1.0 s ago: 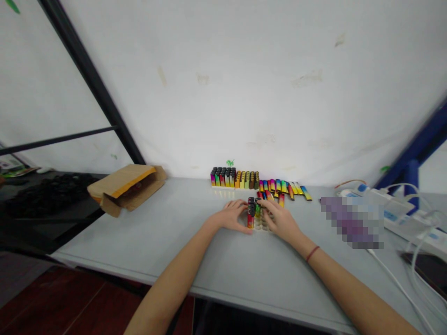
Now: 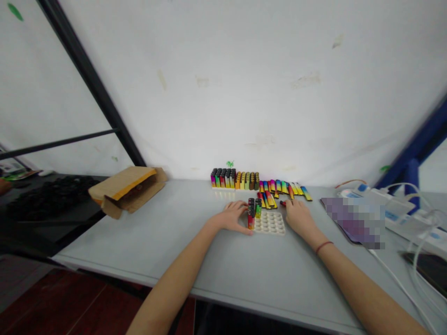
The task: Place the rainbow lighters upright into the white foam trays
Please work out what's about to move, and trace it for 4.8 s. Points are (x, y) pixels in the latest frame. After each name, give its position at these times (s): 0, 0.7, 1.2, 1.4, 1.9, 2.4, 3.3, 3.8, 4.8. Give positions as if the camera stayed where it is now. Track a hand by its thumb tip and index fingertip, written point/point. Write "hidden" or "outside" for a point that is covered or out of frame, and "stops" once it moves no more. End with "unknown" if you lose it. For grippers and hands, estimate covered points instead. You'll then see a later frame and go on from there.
red rainbow lighter: (284, 204) (293, 197) (301, 202) (301, 202) (305, 202) (306, 203) (275, 204) (263, 212) (259, 213)
right hand: (292, 210)/(287, 206) (287, 195)/(288, 201) (304, 191)/(301, 205) (302, 193)/(301, 205) (308, 192)/(304, 205) (308, 192)/(305, 206) (270, 206)/(269, 204) (260, 217)/(261, 208) (274, 204)/(276, 209)

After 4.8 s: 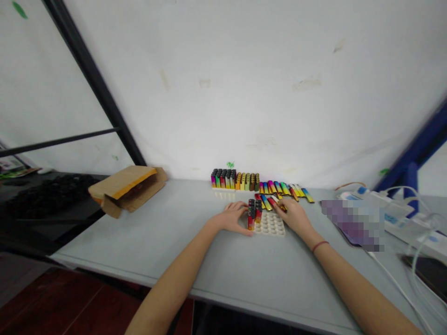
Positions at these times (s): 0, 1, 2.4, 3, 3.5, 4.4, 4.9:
silver-gold rainbow lighter: (281, 205) (283, 203) (295, 205) (294, 206) (285, 200) (260, 216) (259, 218)
right hand: (274, 205)/(276, 210) (277, 204)/(280, 204) (301, 192)/(296, 210) (296, 195)/(295, 209) (281, 197)/(282, 204) (258, 219)/(258, 212) (258, 219)/(259, 212)

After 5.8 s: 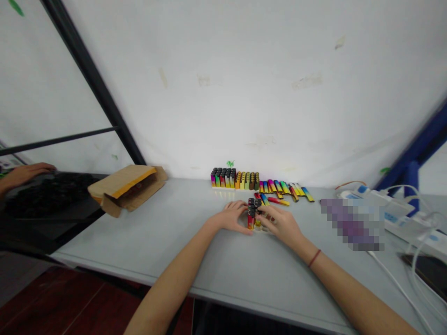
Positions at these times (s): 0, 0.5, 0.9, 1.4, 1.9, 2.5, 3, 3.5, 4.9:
red rainbow lighter: (279, 201) (276, 201) (281, 202) (283, 196) (295, 200) (297, 203) (296, 203) (290, 192) (249, 246)
right hand: (260, 217)/(257, 211) (280, 203)/(280, 205) (286, 205)/(280, 202) (281, 198)/(279, 196) (297, 191)/(297, 206) (299, 192)/(298, 207) (297, 193)/(296, 208) (280, 197)/(279, 201) (259, 228)/(251, 224)

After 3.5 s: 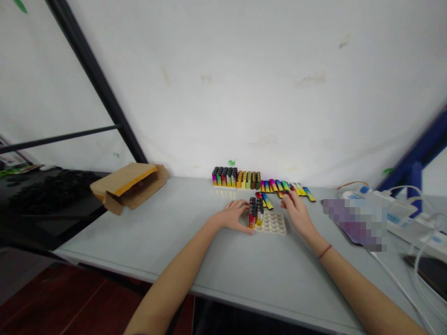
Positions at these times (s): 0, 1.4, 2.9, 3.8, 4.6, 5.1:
red rainbow lighter: (291, 192) (250, 245) (259, 221) stops
blue rainbow lighter: (267, 201) (267, 201) (267, 201) (267, 201) (283, 203) (288, 194)
right hand: (282, 196)/(280, 200) (260, 227)/(252, 223) (266, 221)/(256, 218) (274, 207)/(268, 199) (287, 206)/(283, 203) (285, 194)/(283, 198)

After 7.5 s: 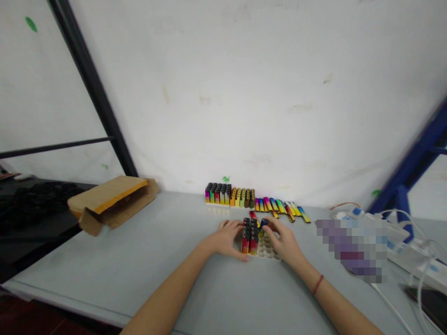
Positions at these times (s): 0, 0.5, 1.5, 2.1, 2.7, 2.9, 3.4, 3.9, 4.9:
red rainbow lighter: (253, 215) (253, 215) (280, 221) (286, 225) (289, 227) (289, 227) (289, 226) (282, 222) (258, 227)
left hand: (249, 265)/(249, 229) (248, 264)/(250, 229) (243, 257)/(242, 226) (245, 254)/(245, 227) stops
right hand: (264, 227)/(261, 222) (268, 221)/(258, 218) (281, 228)/(276, 224) (285, 212)/(286, 233) (290, 214)/(289, 233) (288, 215)/(288, 234) (290, 216)/(289, 233) (285, 216)/(280, 222) (262, 229)/(255, 220)

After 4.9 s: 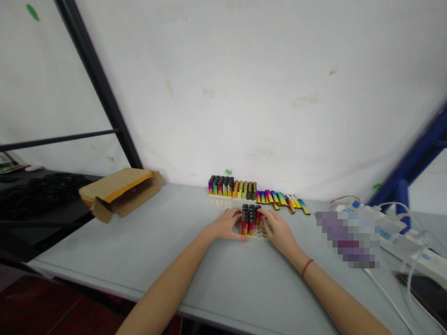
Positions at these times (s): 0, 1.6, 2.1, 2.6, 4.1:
blue rainbow lighter: (304, 207) hidden (293, 215) (294, 208) (291, 218)
bunch of rainbow lighters: (292, 201) hidden (280, 217) stops

